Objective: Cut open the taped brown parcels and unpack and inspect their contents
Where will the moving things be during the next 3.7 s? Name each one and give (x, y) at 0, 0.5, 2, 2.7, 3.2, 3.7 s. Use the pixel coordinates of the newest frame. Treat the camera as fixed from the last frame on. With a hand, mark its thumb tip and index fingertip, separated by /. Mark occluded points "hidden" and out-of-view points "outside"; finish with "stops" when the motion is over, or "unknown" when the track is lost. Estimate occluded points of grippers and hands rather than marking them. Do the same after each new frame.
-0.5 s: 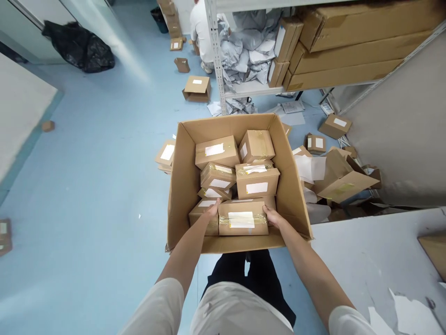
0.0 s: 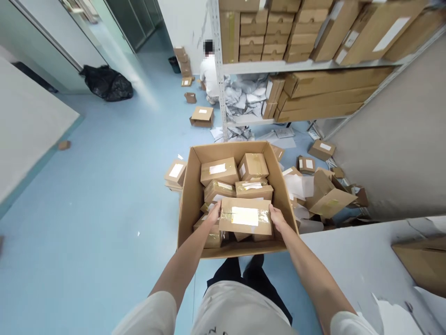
taped brown parcel with white labels: (245, 217) (264, 204) outside outside outside outside
left hand: (220, 200)/(225, 201) (229, 187)/(233, 179) (432, 334)/(419, 321) (409, 312)/(393, 297) (386, 332)/(385, 320) (428, 332)/(409, 321)
right hand: (268, 204)/(264, 207) (303, 193)/(292, 193) outside outside unknown

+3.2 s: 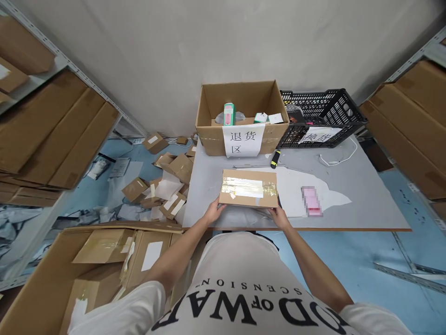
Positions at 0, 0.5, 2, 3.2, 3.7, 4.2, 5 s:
left hand: (227, 205)/(227, 197) (221, 189)/(222, 189) (225, 209)/(221, 197) (223, 181)/(223, 184) (220, 182)/(222, 183) (225, 202)/(224, 193) (223, 190)/(224, 189)

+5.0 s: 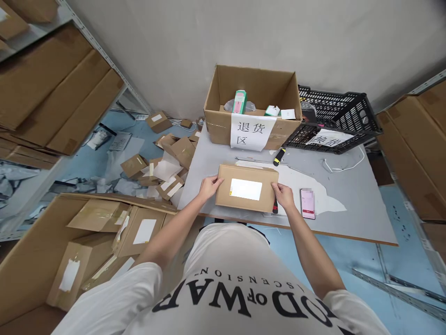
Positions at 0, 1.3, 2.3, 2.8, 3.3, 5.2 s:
left hand: (223, 180)/(223, 179) (219, 200)/(217, 185) (224, 174)/(218, 183) (225, 172)/(219, 181) (225, 174)/(219, 169) (233, 207)/(232, 191)
right hand: (272, 183)/(273, 193) (264, 208)/(269, 192) (269, 182)/(271, 190) (267, 180)/(268, 186) (281, 188)/(282, 187) unknown

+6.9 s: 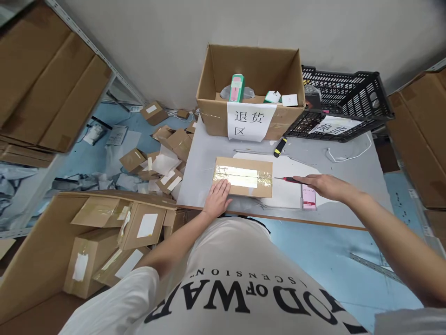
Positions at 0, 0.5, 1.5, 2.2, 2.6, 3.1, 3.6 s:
red and black utility knife: (285, 182) (291, 187) (285, 187) (286, 195) (289, 206) (296, 203) (285, 187)
left hand: (231, 199)/(230, 184) (241, 206)/(242, 188) (241, 197)/(246, 188) (242, 196)/(246, 188) (241, 197)/(246, 189) (241, 196)/(246, 188) (240, 201)/(246, 189)

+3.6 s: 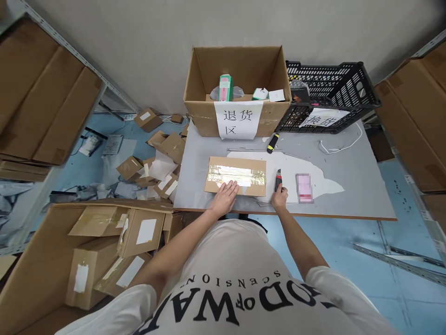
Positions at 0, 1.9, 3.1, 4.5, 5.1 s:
red and black utility knife: (279, 181) (270, 191) (270, 191) (270, 191) (273, 180)
left hand: (235, 199)/(240, 186) (209, 162)/(223, 161) unknown
right hand: (275, 192)/(281, 183) (258, 165)/(249, 173) (243, 142)/(245, 143) (267, 178)/(260, 179) (274, 187)/(276, 181)

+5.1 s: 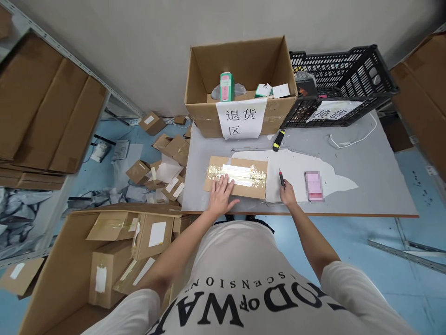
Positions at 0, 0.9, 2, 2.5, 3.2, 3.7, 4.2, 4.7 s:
red and black utility knife: (282, 181) (278, 193) hidden (285, 189) (249, 201) stops
left hand: (243, 200)/(237, 181) (245, 198)/(239, 180) (242, 198)/(235, 179) (236, 201)/(232, 185) (235, 203)/(235, 186) (234, 206)/(236, 188) (231, 203)/(235, 186) (210, 198)/(218, 170)
right hand: (282, 187)/(284, 180) (282, 198)/(280, 185) unknown

